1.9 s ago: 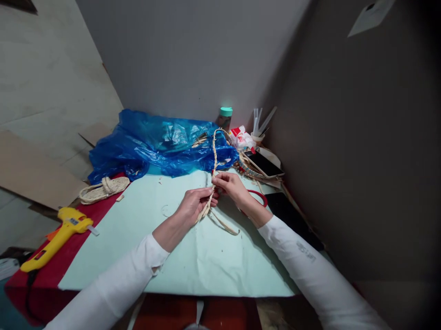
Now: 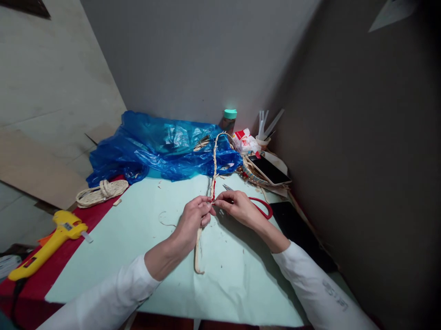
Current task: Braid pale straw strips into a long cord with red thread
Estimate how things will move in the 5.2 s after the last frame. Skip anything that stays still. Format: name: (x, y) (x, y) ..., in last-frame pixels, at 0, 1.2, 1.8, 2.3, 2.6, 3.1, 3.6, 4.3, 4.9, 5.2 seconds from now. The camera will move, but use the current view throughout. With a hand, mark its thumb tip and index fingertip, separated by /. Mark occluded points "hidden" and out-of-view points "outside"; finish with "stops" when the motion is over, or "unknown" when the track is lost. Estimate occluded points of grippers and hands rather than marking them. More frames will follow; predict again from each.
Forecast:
braided pale straw cord: (214, 176) (212, 172) (207, 172) (203, 169) (209, 168) (210, 169) (208, 170) (206, 171) (203, 169) (199, 173)
red thread: (214, 189) (214, 184) (207, 187) (210, 180) (212, 181) (212, 182) (208, 184) (211, 182) (205, 183) (206, 188)
left hand: (214, 204)/(213, 202) (209, 205)/(208, 198) (207, 204)/(205, 210) (205, 200)/(203, 196) (206, 198)/(205, 193) (211, 200)/(211, 197) (210, 204)/(211, 198) (211, 207)/(213, 203) (211, 206)/(209, 202) (210, 203)/(206, 205)
right hand: (216, 202)/(218, 209) (211, 200)/(210, 206) (210, 212)/(209, 220) (210, 199)/(205, 202) (211, 193)/(208, 197) (209, 192)/(213, 192) (209, 195)/(212, 189) (217, 205)/(214, 194) (215, 204)/(211, 190) (210, 205)/(214, 185)

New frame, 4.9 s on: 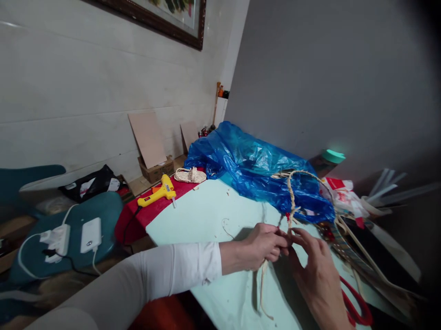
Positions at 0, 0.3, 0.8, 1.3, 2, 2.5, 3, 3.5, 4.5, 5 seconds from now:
braided pale straw cord: (293, 204) (286, 204) (291, 210) (293, 210) (295, 214) (322, 216) (351, 229) (323, 230) (308, 208) (294, 206)
red thread: (289, 218) (287, 225) (308, 229) (324, 235) (326, 237) (330, 235) (321, 230) (316, 233) (328, 231) (331, 234)
left hand: (291, 247)/(289, 242) (290, 244)/(284, 242) (293, 242)/(288, 241) (294, 245)/(284, 247) (288, 241)/(288, 246) (290, 242)/(297, 245) (295, 249)/(300, 251) (293, 237)/(287, 240) (303, 247)/(297, 239) (300, 245)/(292, 248)
right hand: (289, 246)/(290, 229) (287, 244)/(296, 226) (288, 244)/(285, 259) (288, 252)/(279, 258) (294, 249)/(295, 266) (296, 255)/(290, 262) (303, 233)/(301, 245) (319, 239)/(307, 240) (310, 249)/(312, 249) (304, 253)/(306, 258)

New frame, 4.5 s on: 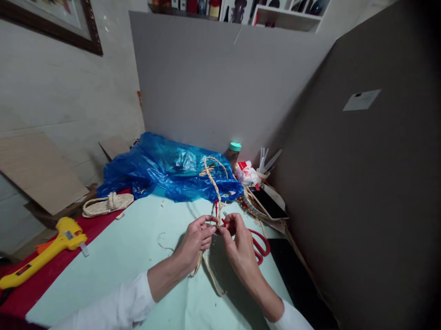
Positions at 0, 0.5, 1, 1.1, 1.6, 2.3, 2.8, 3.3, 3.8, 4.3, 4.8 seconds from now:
braided pale straw cord: (218, 194) (211, 197) (211, 198) (210, 198) (230, 203) (231, 214) (233, 217) stops
red thread: (216, 210) (218, 211) (218, 211) (216, 221) stops
left hand: (219, 227)/(217, 222) (218, 226)/(216, 231) (216, 232)/(214, 226) (217, 232)/(214, 228) (220, 231)/(216, 229) (216, 239)/(218, 235) (211, 225)/(214, 229) (210, 185)/(216, 188) (204, 174)/(206, 170) (207, 171)/(211, 168) (211, 170)/(214, 171)
right hand: (224, 226)/(226, 226) (221, 232)/(222, 235) (222, 230)/(221, 228) (224, 216)/(226, 210) (233, 180)/(231, 184) (249, 173)/(253, 177) (208, 171)/(209, 166) (215, 171)/(213, 171) (213, 173)/(212, 174) (216, 168)/(215, 170) (221, 167)/(219, 170)

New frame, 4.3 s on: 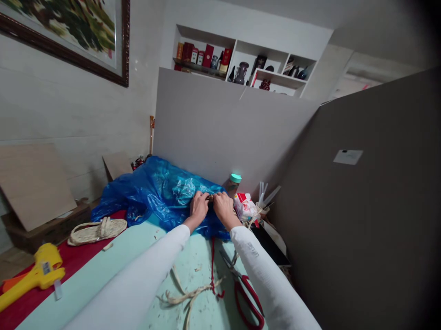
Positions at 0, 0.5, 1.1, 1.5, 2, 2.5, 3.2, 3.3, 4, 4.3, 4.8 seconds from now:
wide pale straw husk: hidden hidden (214, 195) (249, 196) (231, 191) (215, 212) (249, 223) (249, 227) (242, 269) (256, 252) (220, 260)
left hand: (206, 201)/(211, 198) (211, 200)/(214, 202) (204, 202)/(203, 194) (200, 203)/(202, 199) (201, 208)/(209, 202) (204, 202)/(209, 198) (223, 216)/(226, 212) (235, 225)/(237, 220) (228, 293)/(221, 299) (217, 256)/(217, 253) (214, 256)/(215, 257)
right hand: (216, 199)/(214, 201) (221, 199)/(218, 200) (225, 191)/(219, 194) (249, 174)/(245, 178) (233, 199)/(229, 195) (214, 215)/(216, 210) (261, 195)/(250, 195) (260, 203)/(251, 203) (249, 256)/(247, 261) (268, 252)/(268, 252) (240, 268)/(238, 258)

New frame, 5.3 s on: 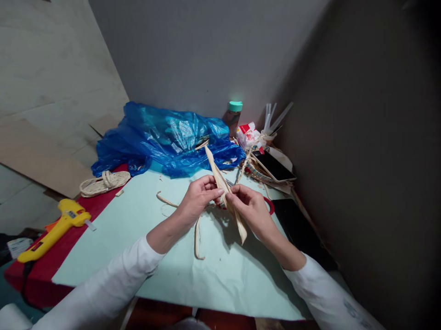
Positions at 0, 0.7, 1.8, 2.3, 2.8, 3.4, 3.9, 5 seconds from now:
wide pale straw husk: (226, 193) (228, 190) (227, 192) (227, 190) (225, 189) (273, 178) (221, 181) (226, 192)
narrow pale straw strip: hidden hidden hidden hidden hidden (173, 173) (214, 183) hidden
left hand: (226, 191)/(225, 184) (226, 192)/(223, 185) (228, 195)/(229, 186) (231, 196)/(229, 190) (222, 193)/(224, 194) (179, 164)/(175, 166) (228, 188)/(224, 189) unknown
right hand: (226, 194)/(226, 200) (229, 193)/(227, 194) (226, 198)/(224, 198) (224, 198)/(226, 201) (225, 200)/(222, 200) (269, 174)/(272, 183) (231, 191)/(228, 204) (227, 193)/(227, 199)

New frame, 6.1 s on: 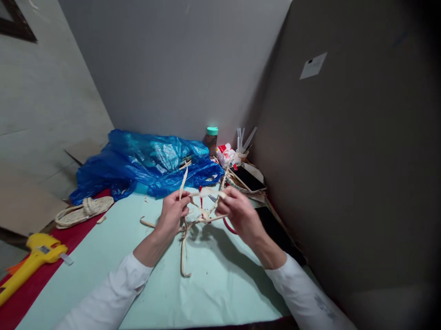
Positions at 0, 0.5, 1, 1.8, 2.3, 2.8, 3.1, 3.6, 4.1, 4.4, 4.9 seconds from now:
braided pale straw cord: (223, 185) (223, 185) (223, 185) (223, 185) (223, 185) (204, 199) (195, 198) (196, 200) (200, 190) (197, 188) (200, 191)
wide pale straw husk: (214, 194) (218, 193) (268, 171) (255, 180) (268, 203) stops
narrow pale straw strip: (181, 194) (190, 199) (189, 198) (180, 200) (230, 229) (231, 264) (224, 273) (231, 271) (232, 263) (232, 256) (236, 261)
left hand: (195, 198)/(190, 198) (206, 201)/(204, 200) (201, 198)/(204, 202) (187, 189)/(189, 195) (189, 213)/(190, 215) (195, 226)/(192, 226) (200, 224)/(197, 224) (198, 231)/(198, 226) (198, 219)/(196, 221) (197, 219)/(196, 220) (201, 228)/(200, 227)
right hand: (228, 197)/(229, 202) (216, 199)/(212, 200) (268, 184)/(268, 188) (250, 188)/(256, 189) (222, 188)/(223, 194) (194, 228)/(200, 238) (192, 229)/(195, 241) (198, 236)/(201, 241) (200, 235)/(202, 237) (203, 234)/(210, 236) (205, 234)/(214, 236)

